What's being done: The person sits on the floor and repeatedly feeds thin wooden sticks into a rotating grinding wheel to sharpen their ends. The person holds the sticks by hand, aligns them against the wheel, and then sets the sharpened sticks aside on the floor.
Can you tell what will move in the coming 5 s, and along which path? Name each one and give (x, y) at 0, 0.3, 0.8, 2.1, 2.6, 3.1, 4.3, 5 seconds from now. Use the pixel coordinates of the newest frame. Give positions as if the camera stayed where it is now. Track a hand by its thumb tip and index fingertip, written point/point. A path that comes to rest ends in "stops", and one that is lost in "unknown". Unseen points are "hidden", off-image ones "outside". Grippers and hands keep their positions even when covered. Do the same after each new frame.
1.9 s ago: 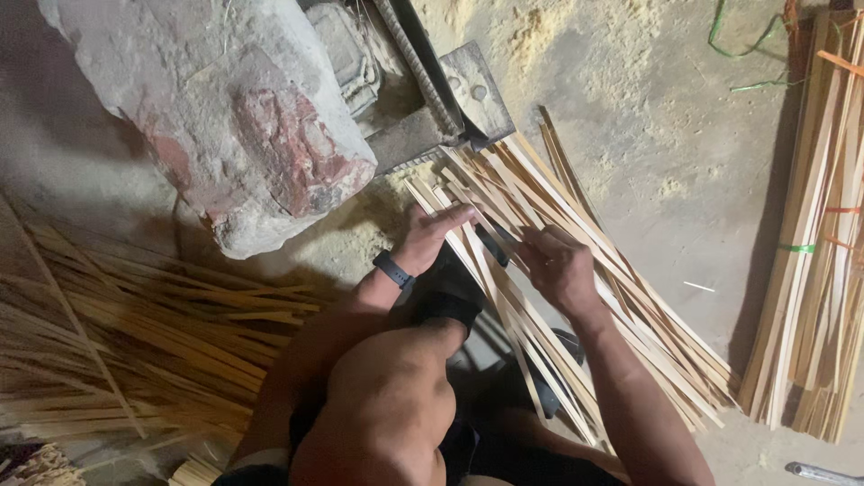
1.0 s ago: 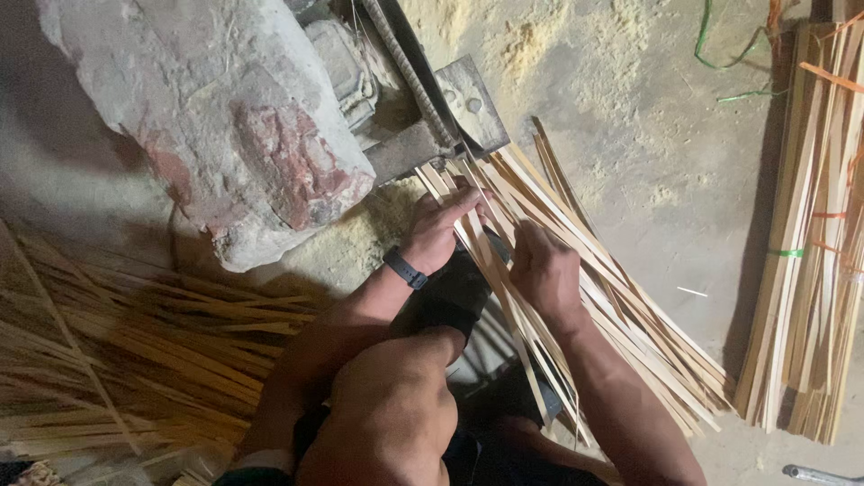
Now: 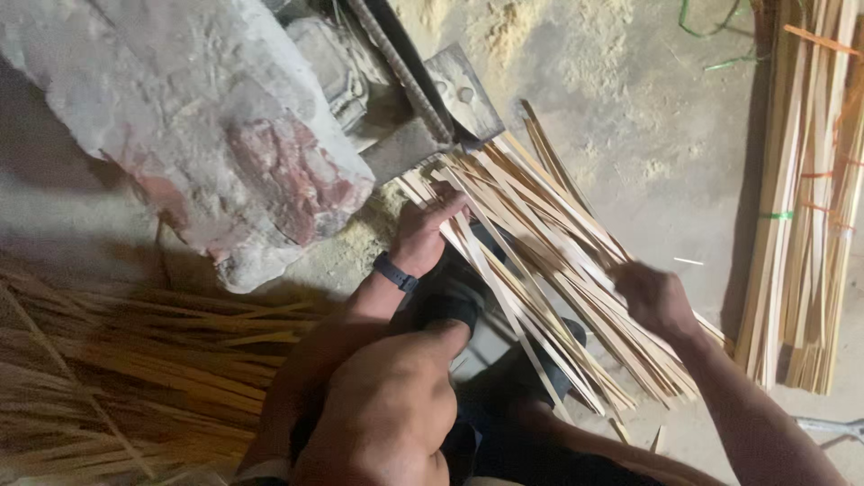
bunch of thin wooden sticks: (499, 281) (497, 284) (488, 264) (486, 253) (511, 271) (515, 269) (516, 271) (502, 269)
long pale wooden stick: hidden hidden hidden hidden hidden (650, 254) (654, 237) (654, 237)
left hand: (458, 210)/(470, 199) (462, 218)/(477, 209) (434, 182)/(443, 179) (452, 211)/(460, 199) (471, 208)/(468, 202) (475, 211)/(469, 201) (473, 211)/(474, 214) (471, 206)/(480, 200)
right hand: (622, 275)/(612, 272) (504, 268)/(504, 255) (517, 206)/(516, 191) (473, 192)/(492, 172) (578, 199)/(575, 192) (554, 172)/(558, 169) (575, 164)/(574, 166) (535, 225)/(534, 211)

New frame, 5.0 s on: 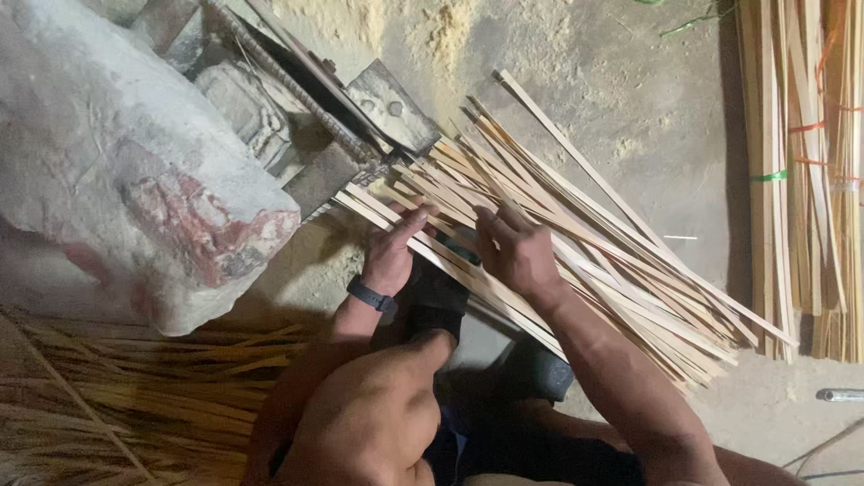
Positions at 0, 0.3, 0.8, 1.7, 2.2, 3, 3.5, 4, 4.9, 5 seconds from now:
bunch of thin wooden sticks: (462, 274) (456, 270) (470, 275) (462, 260) (458, 262) (470, 262) (480, 256) (469, 259) stops
left hand: (421, 215)/(432, 208) (405, 228)/(423, 203) (421, 200)/(431, 202) (430, 219)/(428, 216) (413, 216)/(424, 198) (426, 204)/(433, 205) (421, 210)/(431, 215) (429, 200)/(432, 190) (418, 214)/(422, 196) (418, 207)/(424, 198)
right hand: (482, 227)/(479, 214) (450, 195)/(445, 181) (481, 225)/(480, 208) (460, 233)/(459, 207) (459, 231)/(456, 225) (464, 206)/(469, 206) (424, 187)/(420, 165) (458, 217)/(454, 209) (417, 183)/(419, 180) (431, 192)/(431, 190)

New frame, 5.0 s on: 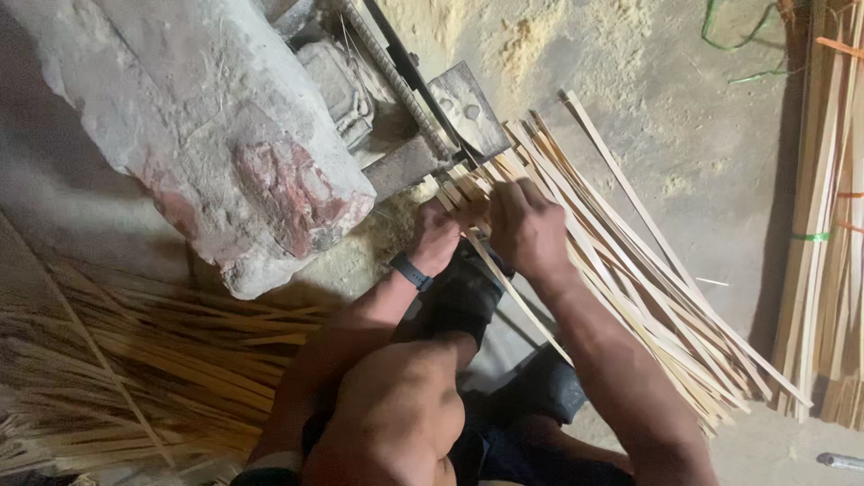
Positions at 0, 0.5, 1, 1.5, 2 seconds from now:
left hand: (469, 212)/(474, 204) (481, 199)/(493, 185) (474, 213)/(479, 211) (483, 211)/(491, 194) (483, 204)/(486, 199)
right hand: (497, 201)/(498, 199) (522, 228)/(520, 218) (488, 197)/(490, 188) (520, 207)/(516, 196) (535, 228)/(536, 210)

